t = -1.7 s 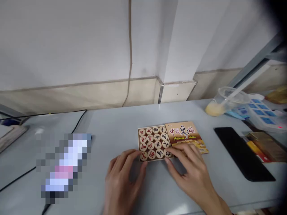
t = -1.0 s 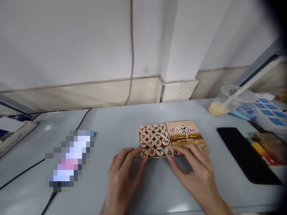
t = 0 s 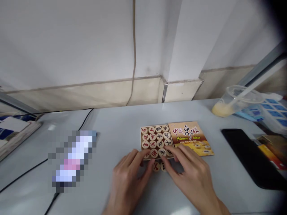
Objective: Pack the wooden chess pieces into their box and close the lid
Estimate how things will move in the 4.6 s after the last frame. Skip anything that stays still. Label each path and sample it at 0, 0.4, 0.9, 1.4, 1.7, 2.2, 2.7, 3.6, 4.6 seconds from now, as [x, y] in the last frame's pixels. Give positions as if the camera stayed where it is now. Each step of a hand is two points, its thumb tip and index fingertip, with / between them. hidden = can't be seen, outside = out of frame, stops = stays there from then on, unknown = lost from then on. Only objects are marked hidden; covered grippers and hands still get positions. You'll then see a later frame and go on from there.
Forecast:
wooden chess piece, red character: [154, 153] [154, 153] [154, 154] [154, 153] [145, 173] [148, 165] stops
wooden chess piece, black horse: [162, 153] [163, 153] [163, 154] [165, 153] [176, 172] [173, 168] [173, 164] stops
wooden chess piece, red horse: [145, 145] [145, 145] [145, 145] [145, 145] [145, 145] [145, 145] [145, 145] [145, 145] [140, 152]
wooden chess piece, black advisor: [168, 143] [168, 143] [168, 143] [168, 143] [168, 143] [168, 143] [168, 143] [168, 143] [177, 152]
left hand: [150, 160]/[151, 153] [152, 157]/[152, 151] [151, 155]/[150, 151] [152, 158]/[151, 152] [144, 179]/[144, 167] [148, 173]/[150, 167] [145, 167]/[146, 160] [140, 158]/[142, 142] [139, 157]/[138, 150]
right hand: [167, 157]/[166, 149] [166, 157]/[165, 150] [166, 158]/[165, 151] [170, 160]/[168, 150] [181, 181]/[179, 168] [172, 173]/[176, 172] [177, 170]/[177, 163] [178, 156]/[177, 141] [180, 159]/[181, 150]

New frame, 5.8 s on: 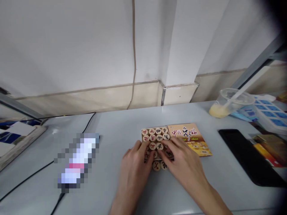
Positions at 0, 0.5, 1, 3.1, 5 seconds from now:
wooden chess piece, red soldier: [152, 146] [155, 180] [158, 176] stops
wooden chess piece, black chariot: [160, 146] [170, 180] [166, 175] stops
wooden chess piece, red cannon: [146, 138] [146, 138] [146, 138] [149, 177] [149, 177]
wooden chess piece, black horse: [166, 137] [166, 137] [166, 137] [175, 175] [175, 175]
left hand: [150, 150]/[151, 145] [148, 185]/[152, 173] [150, 183]/[155, 176] [142, 184]/[148, 177] unknown
right hand: [162, 148]/[161, 143] [175, 186]/[170, 173] [178, 178]/[171, 174] [182, 183]/[179, 167] [191, 179]/[191, 176]

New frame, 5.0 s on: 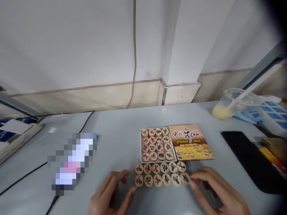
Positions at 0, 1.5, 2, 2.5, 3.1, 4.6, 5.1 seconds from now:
wooden chess piece, red soldier: [145, 133] [147, 148] [153, 169] [160, 194] stops
wooden chess piece, black soldier: [165, 131] [166, 148] [168, 168] [170, 193] stops
wooden chess piece, red soldier: [152, 133] [152, 133] [152, 133] [152, 133] [152, 133] [153, 150] [152, 170]
wooden chess piece, black elephant: [158, 132] [158, 132] [158, 132] [158, 132] [158, 133] [165, 150] [172, 170]
right hand: [193, 184]/[193, 181] [168, 153]/[164, 150] unknown

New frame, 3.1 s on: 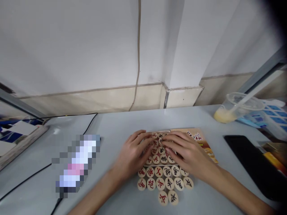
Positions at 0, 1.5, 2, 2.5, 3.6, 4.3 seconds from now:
wooden chess piece, red soldier: [155, 136] [157, 153] [155, 174] [153, 197] stops
wooden chess piece, black elephant: [161, 136] [168, 153] [176, 174] [184, 197] stops
left hand: [151, 147]/[158, 140] [154, 159]/[155, 152] unknown
right hand: [170, 149]/[161, 144] [175, 162]/[170, 155] unknown

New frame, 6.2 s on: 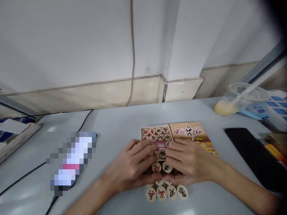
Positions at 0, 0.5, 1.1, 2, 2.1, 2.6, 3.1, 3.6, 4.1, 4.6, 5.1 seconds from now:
wooden chess piece, red chariot: [153, 138] [153, 138] [153, 138] [152, 140] [152, 141] [148, 143] [148, 169] stops
wooden chess piece, black advisor: [161, 137] [161, 137] [161, 137] [160, 141] [160, 141] [166, 140] [179, 168] [176, 166] stops
wooden chess piece, red chariot: [152, 131] [152, 131] [152, 131] [152, 131] [152, 131] [152, 131] [152, 131] [152, 131] [152, 131] [152, 132] [152, 140]
wooden chess piece, black chariot: [159, 130] [159, 130] [159, 130] [159, 130] [159, 130] [159, 130] [159, 130] [159, 130] [159, 130] [159, 132] [159, 138]
left hand: [160, 174]/[158, 162] [159, 173]/[160, 166] [142, 137]/[143, 129] [151, 142]/[151, 138] [151, 143]/[151, 137] [147, 147]/[148, 140] [144, 171]/[146, 163] [146, 174]/[150, 168] [135, 166]/[142, 163] [150, 135]/[154, 132] [152, 142]/[153, 137]
right hand: [164, 175]/[172, 166] [166, 164]/[175, 159] [175, 127]/[181, 133] [162, 142]/[161, 138] [162, 142]/[160, 138] [170, 147]/[168, 139] [186, 175]/[184, 166] [188, 174]/[178, 165] [189, 177]/[180, 167] [166, 136]/[162, 132] [163, 141]/[161, 136]

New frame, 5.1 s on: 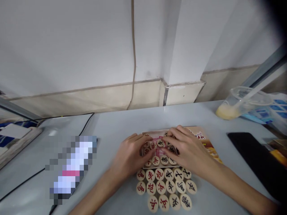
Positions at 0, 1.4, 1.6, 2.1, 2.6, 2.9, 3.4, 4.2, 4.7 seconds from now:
wooden chess piece, red chariot: [153, 145] [140, 178] stops
wooden chess piece, black chariot: [161, 143] [189, 174] stops
wooden chess piece, red character: [146, 144] [146, 144] [146, 144] [146, 144] [146, 144] [146, 144] [146, 144] [152, 145] [153, 145]
wooden chess piece, black soldier: [170, 142] [170, 142] [170, 142] [170, 142] [170, 142] [170, 142] [171, 142] [163, 145] [164, 146]
left hand: [153, 147]/[154, 142] [141, 180]/[140, 173] [140, 179]/[140, 173] [139, 178]/[141, 171] [142, 182]/[143, 166] [141, 181]/[141, 166] [146, 147]/[146, 145] [152, 147]/[150, 141] [150, 147]/[151, 140]
right hand: [165, 146]/[162, 141] [195, 184]/[192, 168] [195, 184]/[191, 170] [195, 183]/[190, 169] [187, 179]/[184, 167] [189, 180]/[185, 167] [172, 142]/[172, 144] [166, 147]/[162, 144] [165, 147]/[163, 141]

